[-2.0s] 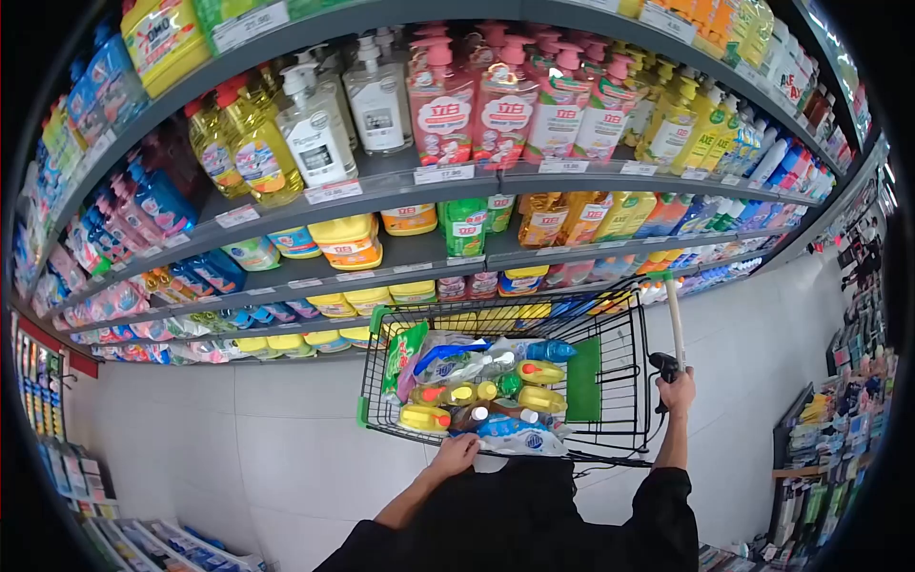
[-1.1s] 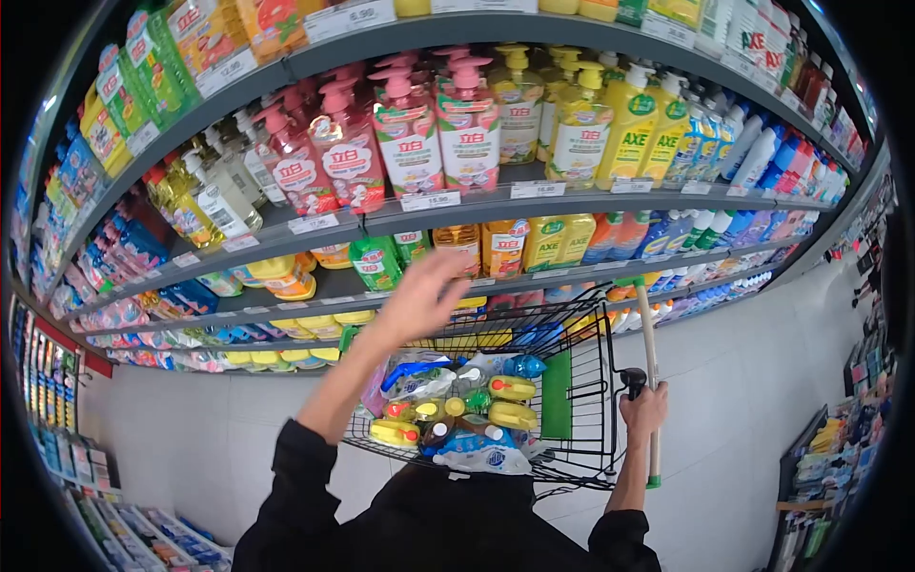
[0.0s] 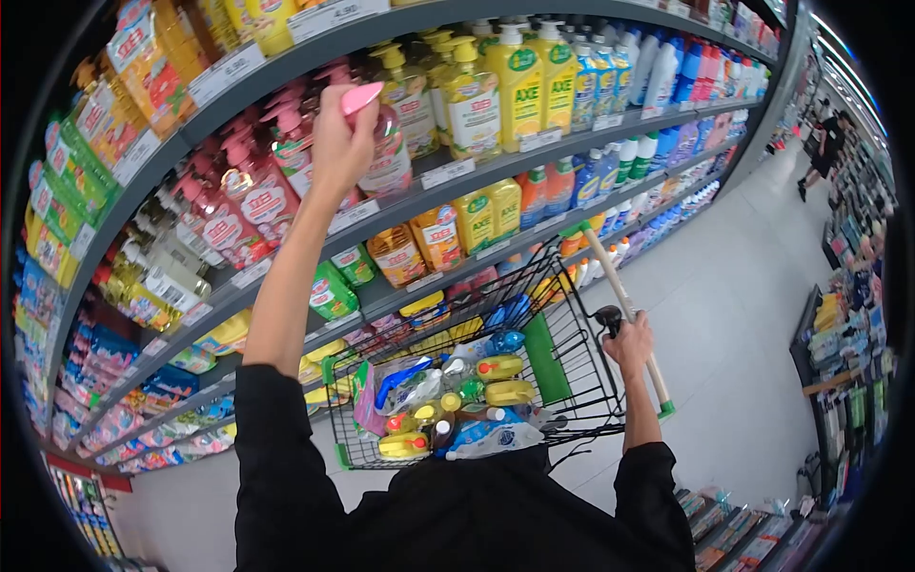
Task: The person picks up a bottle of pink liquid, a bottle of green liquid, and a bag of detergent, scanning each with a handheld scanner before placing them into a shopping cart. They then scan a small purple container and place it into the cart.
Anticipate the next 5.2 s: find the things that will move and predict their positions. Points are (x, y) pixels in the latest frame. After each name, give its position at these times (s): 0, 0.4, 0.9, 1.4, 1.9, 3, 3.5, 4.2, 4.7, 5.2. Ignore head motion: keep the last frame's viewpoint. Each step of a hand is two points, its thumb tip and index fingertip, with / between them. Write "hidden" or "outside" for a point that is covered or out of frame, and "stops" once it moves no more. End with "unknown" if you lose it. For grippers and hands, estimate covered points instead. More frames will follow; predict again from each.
pink pump bottle of dish soap: (380, 149) (382, 216) (453, 384) (438, 393) (404, 384) (415, 414) (426, 409) (421, 347) (447, 358) (451, 353)
black handheld barcode scanner: (609, 319) (614, 315) (586, 347) (500, 369) (477, 381) (470, 403) (462, 383) (431, 320) (459, 340) (470, 330)
left hand: (372, 99)/(360, 92) (325, 183)/(319, 164) (446, 387)/(439, 370) (385, 376)/(359, 320) (377, 407)/(402, 369) (435, 442)/(404, 397) (454, 434)/(425, 386) (402, 454)/(401, 453) stops
right hand: (613, 337)/(623, 333) (615, 333)/(625, 323) (571, 372)/(570, 358) (500, 394)/(476, 397) (453, 412)/(455, 383) (465, 427)/(459, 414) (454, 410)/(450, 393) (445, 340)/(448, 335) (469, 351)/(472, 348) (481, 344)/(480, 331)

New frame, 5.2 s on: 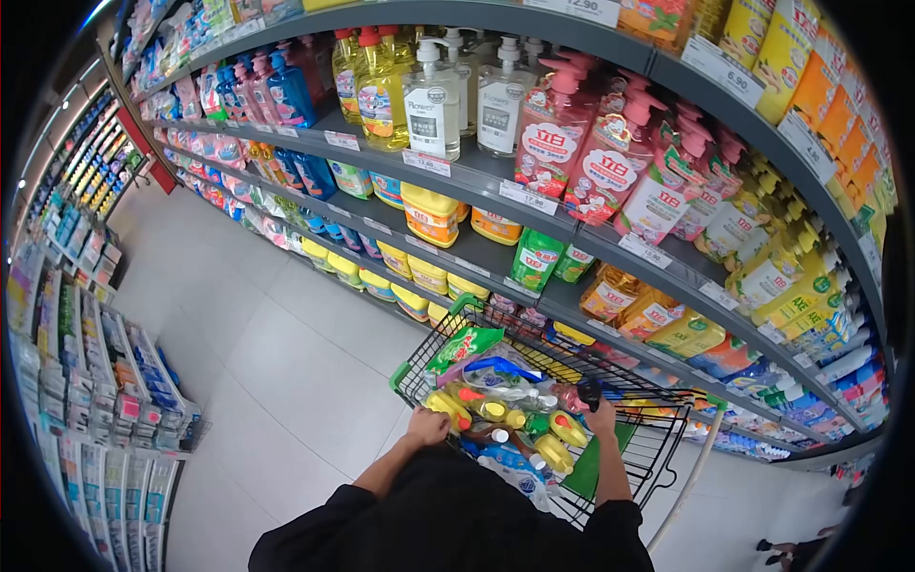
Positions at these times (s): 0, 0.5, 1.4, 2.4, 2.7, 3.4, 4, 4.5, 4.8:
green pump bottle of dish soap: (536, 259) (536, 259) (540, 265) (510, 355) (515, 402) (514, 390) (483, 387) (519, 436) (526, 457)
black handheld barcode scanner: (589, 392) (573, 463) (575, 472) (585, 433) (591, 413) (589, 428) (530, 463) (597, 461) (590, 462)
left hand: (448, 424)/(447, 424) (487, 387)/(488, 385) (554, 242)/(545, 228) (480, 337)/(457, 312) (473, 371)/(462, 339) (493, 401)/(545, 366) (463, 396)/(505, 371) (502, 468)/(532, 405) (499, 479)/(540, 428)
right hand: (585, 409)/(593, 399) (566, 477)/(576, 469) (559, 482)/(564, 482) (574, 439)/(568, 428) (582, 431)/(563, 404) (557, 441)/(560, 414) (517, 482)/(523, 471) (570, 471)/(579, 451) (566, 480)/(574, 465)

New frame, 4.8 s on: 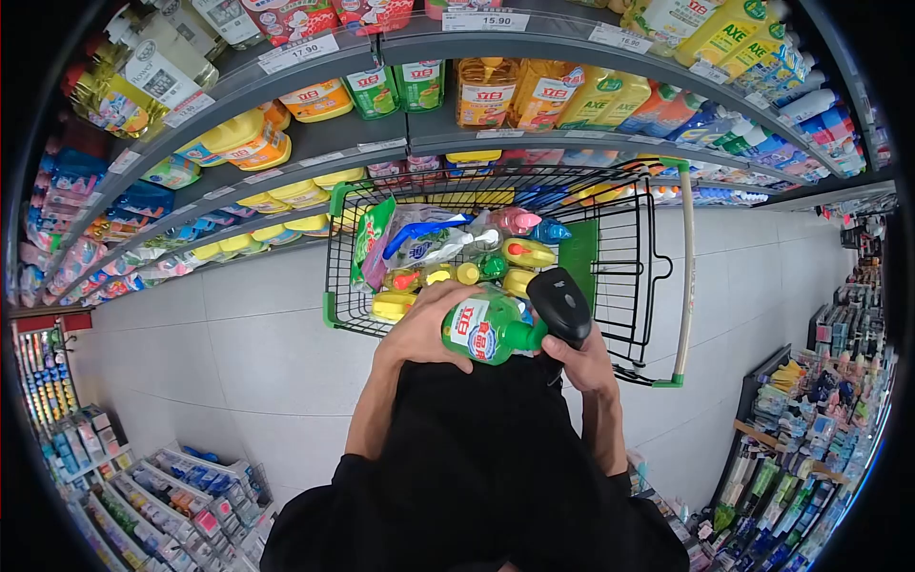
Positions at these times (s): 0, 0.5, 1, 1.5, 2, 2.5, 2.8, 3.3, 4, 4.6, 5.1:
green pump bottle of dish soap: (486, 327) (470, 326) (501, 259) (484, 197) (481, 209) (459, 210) stops
black handheld barcode scanner: (559, 305) (519, 337) (484, 217) (474, 172) (481, 191) (502, 195) (590, 233) (702, 291) (694, 289) (699, 296) (688, 318)
wire shopping cart with green trim: (500, 266) (500, 266) (500, 266) (500, 266) (500, 266) (500, 266) (497, 269) (498, 265) (496, 256) (489, 260) (486, 283)
left hand: (471, 371)/(479, 290) (437, 359)/(480, 294) (408, 291)/(398, 269) (391, 319)/(390, 320) (392, 322)/(391, 320) (396, 322)/(395, 322) (395, 320)/(394, 323) (394, 325)/(397, 326) (414, 324)/(407, 329) (414, 339)/(407, 342) (405, 380)/(403, 383)
right hand: (542, 341)/(542, 316) (515, 367)/(518, 325) (480, 256)/(488, 243) (469, 199)/(479, 199) (476, 213)/(484, 214) (497, 219)/(504, 217) (578, 250)/(579, 250) (686, 294)/(689, 298) (683, 296)/(688, 301) (684, 305)/(687, 305) (676, 323)/(684, 307)

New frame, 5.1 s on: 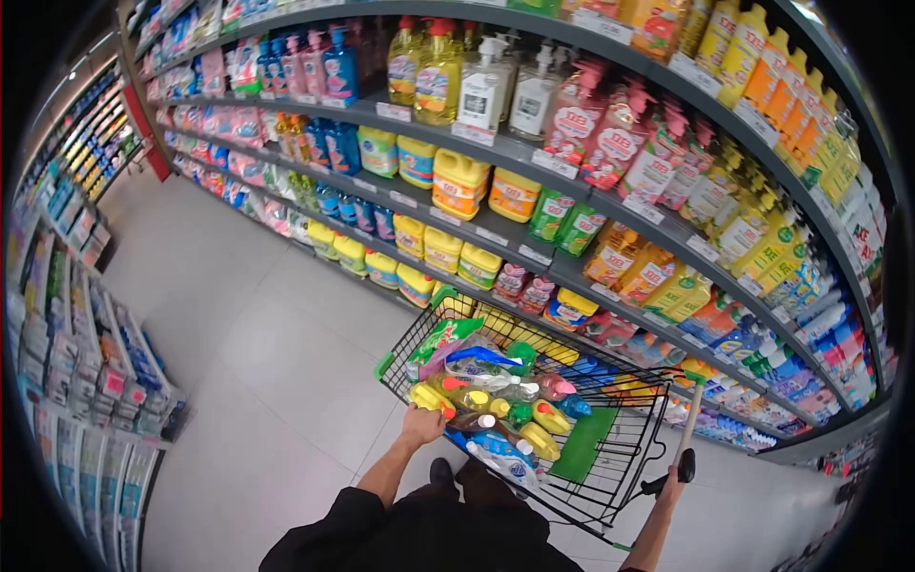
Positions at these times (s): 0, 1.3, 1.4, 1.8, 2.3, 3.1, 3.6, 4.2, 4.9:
black handheld barcode scanner: (686, 465) (637, 434) (629, 435) (596, 420) (543, 404) (414, 340) (335, 310) (304, 277) (246, 228)
wire shopping cart with green trim: (526, 408) (451, 425) (445, 425) (409, 412) (371, 386) (295, 334) (259, 301) (248, 277) (218, 245)
left hand: (444, 419)/(435, 424) (387, 472)/(378, 474) (380, 472)/(374, 471) (346, 469)/(338, 467) (317, 441)/(312, 438) (240, 378)/(242, 379) (205, 334)/(199, 335) (190, 297)/(180, 301) (183, 263)/(184, 264)
right hand: (676, 464)/(685, 457) (621, 442)/(617, 446) (614, 443)/(610, 446) (580, 431)/(579, 432) (526, 408)/(521, 408) (398, 355)/(410, 351) (323, 316)/(326, 321) (293, 285)/(302, 285) (237, 236)/(240, 239)

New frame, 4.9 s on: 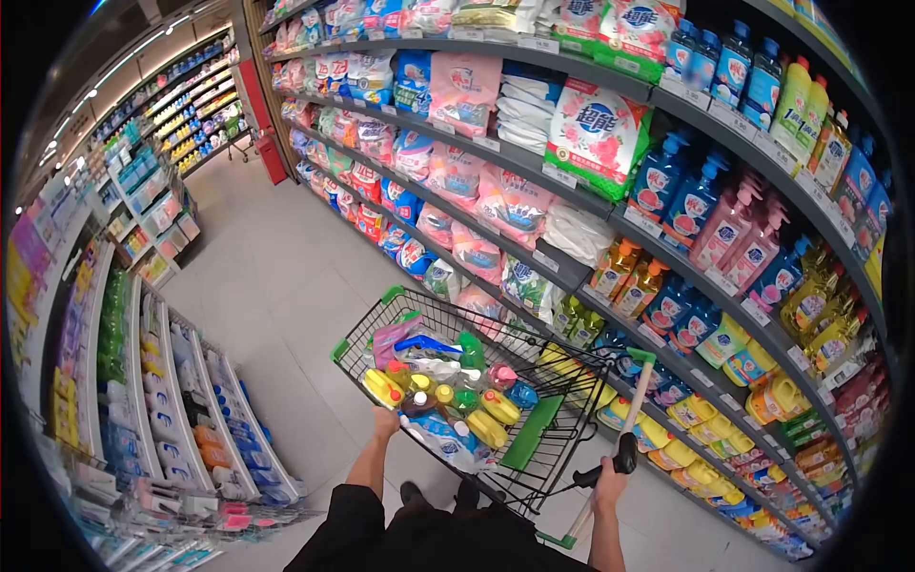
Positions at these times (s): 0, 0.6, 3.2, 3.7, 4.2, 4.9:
black handheld barcode scanner: (625, 453) (613, 425) hidden hidden (588, 402) (588, 403)
wire shopping cart with green trim: (472, 396) (453, 369) hidden hidden (436, 339) (437, 339)
left hand: (397, 407)/(395, 405) (390, 384)/(384, 393) unknown
right hand: (605, 460)/(606, 462) (592, 432)/(604, 425) unknown

